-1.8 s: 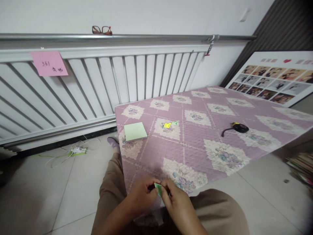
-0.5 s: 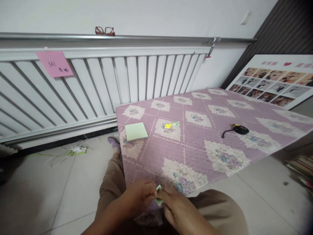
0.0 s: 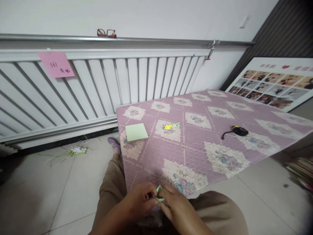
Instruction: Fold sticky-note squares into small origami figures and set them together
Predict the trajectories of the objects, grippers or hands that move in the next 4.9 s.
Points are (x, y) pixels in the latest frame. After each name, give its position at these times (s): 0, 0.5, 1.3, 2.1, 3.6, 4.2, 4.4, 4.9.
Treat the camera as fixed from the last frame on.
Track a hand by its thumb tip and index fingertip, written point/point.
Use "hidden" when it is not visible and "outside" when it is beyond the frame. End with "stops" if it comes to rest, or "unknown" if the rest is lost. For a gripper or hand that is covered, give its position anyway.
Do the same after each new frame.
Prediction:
green folded sticky-note origami: (159, 193) (158, 189) (158, 191) (158, 186) (161, 183) stops
left hand: (155, 200)/(155, 201) (155, 192)/(152, 194) (157, 191)/(156, 181) (156, 193)/(156, 198) (157, 180)/(159, 180) stops
right hand: (161, 201)/(156, 201) (160, 189)/(159, 195) (159, 182)/(158, 188) (159, 178)/(160, 187) (162, 178)/(160, 182) (166, 182)/(163, 181) stops

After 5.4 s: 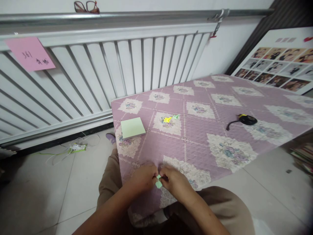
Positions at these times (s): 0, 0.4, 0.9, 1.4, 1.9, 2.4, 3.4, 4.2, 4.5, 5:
left hand: (155, 179)/(156, 178) (155, 178)/(157, 179) (155, 178)/(155, 181) (156, 181)/(154, 183) (155, 183)/(154, 185) (154, 183)/(153, 186) (155, 190)/(160, 182) (149, 185)/(153, 181) (152, 179)/(154, 180) (151, 178)/(151, 181)
right hand: (163, 179)/(161, 178) (162, 178)/(161, 179) (164, 179)/(163, 182) (162, 179)/(164, 185) (162, 181)/(162, 186) (162, 185)/(160, 186) (167, 188)/(159, 182) (169, 189)/(160, 183) (169, 187)/(160, 181) (164, 184)/(160, 181)

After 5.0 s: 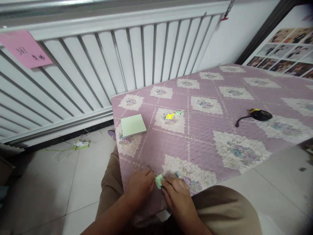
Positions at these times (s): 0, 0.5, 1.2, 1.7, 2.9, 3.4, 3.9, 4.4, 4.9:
left hand: (152, 178)/(152, 181) (152, 177)/(153, 180) (151, 175)/(152, 178) (151, 176)/(156, 177) (153, 190)/(160, 182) (154, 192)/(162, 185) (158, 196)/(161, 185) (155, 195)/(162, 185) (155, 195)/(162, 185)
right hand: (165, 185)/(161, 182) (160, 179)/(159, 183) (162, 185)/(156, 181) (161, 186)/(155, 180) (169, 191)/(159, 184) (171, 193)/(161, 185) (171, 193)/(163, 184) (171, 187)/(166, 183) (168, 183)/(165, 185)

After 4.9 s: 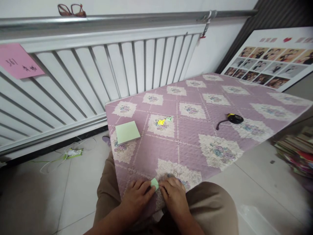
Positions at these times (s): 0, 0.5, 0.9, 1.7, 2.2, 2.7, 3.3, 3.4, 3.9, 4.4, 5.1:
green folded sticky-note origami: (155, 183) (154, 182) (154, 181) (153, 183) (154, 184) (154, 187) (149, 183) stops
left hand: (150, 197)/(155, 187) (152, 199)/(155, 187) (153, 199)/(155, 186) (150, 183)/(151, 181) (150, 185)/(152, 182) (151, 187)/(152, 189) (147, 184)/(147, 187) (148, 186)/(147, 188) (146, 187)/(147, 188) (146, 186)/(148, 189) (144, 184)/(144, 189)
right hand: (161, 185)/(159, 187) (161, 182)/(160, 186) (160, 189)/(155, 187) (159, 181)/(156, 180) (160, 184)/(156, 182) (158, 186)/(157, 188) (153, 184)/(152, 187) (153, 186)/(151, 187) (153, 187)/(152, 188) (152, 187)/(150, 187) (153, 184)/(153, 186)

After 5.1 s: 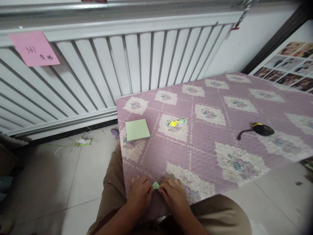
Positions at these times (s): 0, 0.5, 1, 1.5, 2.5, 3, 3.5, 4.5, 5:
left hand: (150, 187)/(150, 191) (151, 184)/(151, 188) (152, 183)/(150, 188) (151, 183)/(149, 184) unknown

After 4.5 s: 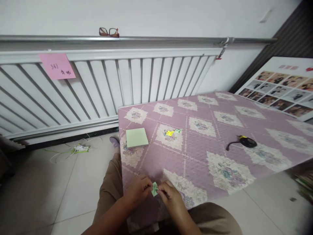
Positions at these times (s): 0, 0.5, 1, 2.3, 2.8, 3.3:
green folded sticky-note origami: (155, 189) (157, 183) (156, 189) (152, 188) (155, 185) (155, 185)
left hand: (150, 186)/(152, 189) (149, 181)/(149, 183) (145, 189)/(149, 189) stops
right hand: (159, 189)/(158, 194) (164, 184)/(163, 186) (165, 191)/(163, 192) (156, 184)/(152, 185) (164, 190)/(158, 181) (162, 184)/(158, 186)

